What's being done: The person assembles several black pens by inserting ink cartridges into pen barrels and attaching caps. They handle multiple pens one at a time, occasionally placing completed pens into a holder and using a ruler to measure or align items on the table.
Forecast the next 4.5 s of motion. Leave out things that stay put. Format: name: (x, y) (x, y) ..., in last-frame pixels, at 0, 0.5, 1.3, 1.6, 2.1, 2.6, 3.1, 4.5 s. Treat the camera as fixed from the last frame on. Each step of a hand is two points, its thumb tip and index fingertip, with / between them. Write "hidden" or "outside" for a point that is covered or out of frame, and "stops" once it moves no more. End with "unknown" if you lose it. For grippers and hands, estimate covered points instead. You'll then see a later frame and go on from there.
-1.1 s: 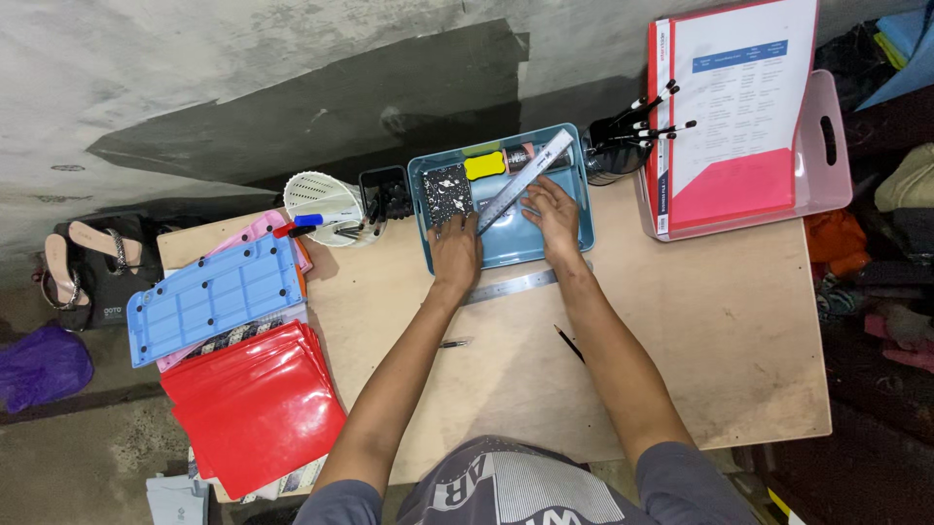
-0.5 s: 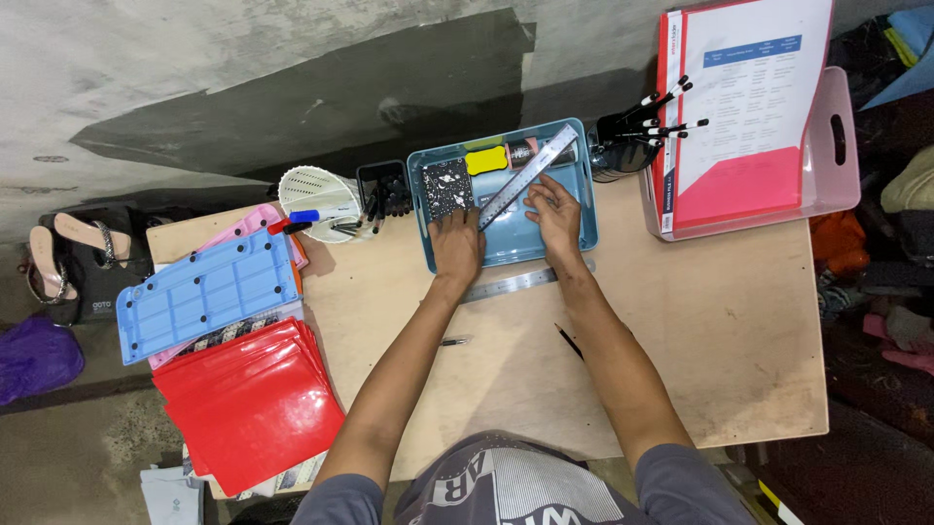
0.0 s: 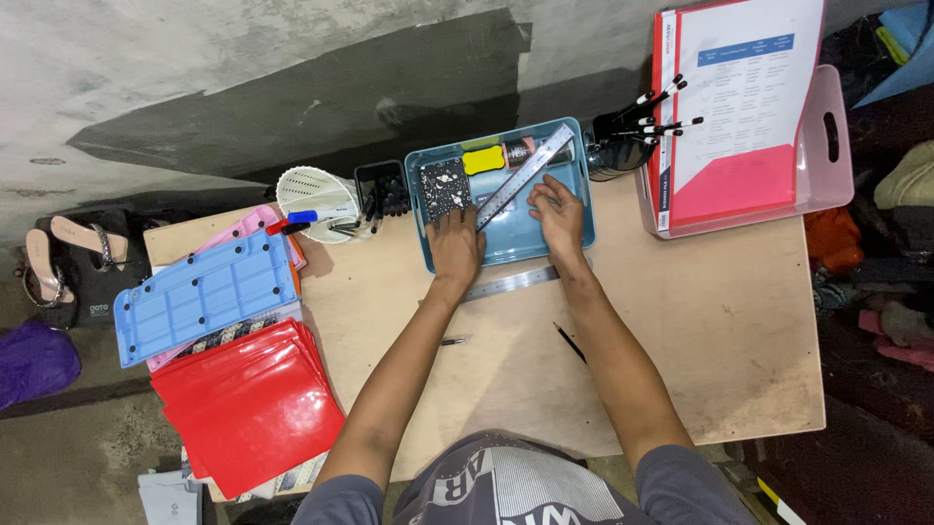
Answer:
left hand: (480, 234)/(473, 205) (466, 304)/(452, 276) (415, 434)/(408, 407) (392, 455)/(382, 431) (378, 465)/(370, 442) (416, 457)/(411, 433) (475, 452)/(473, 428) (559, 359)/(565, 348)
right hand: (536, 195)/(544, 176) (528, 314)/(539, 287) (496, 448)/(504, 428) (484, 474)/(494, 458) (472, 491)/(482, 477) (511, 485)/(523, 468) (570, 474)/(583, 456) (587, 388)/(593, 378)

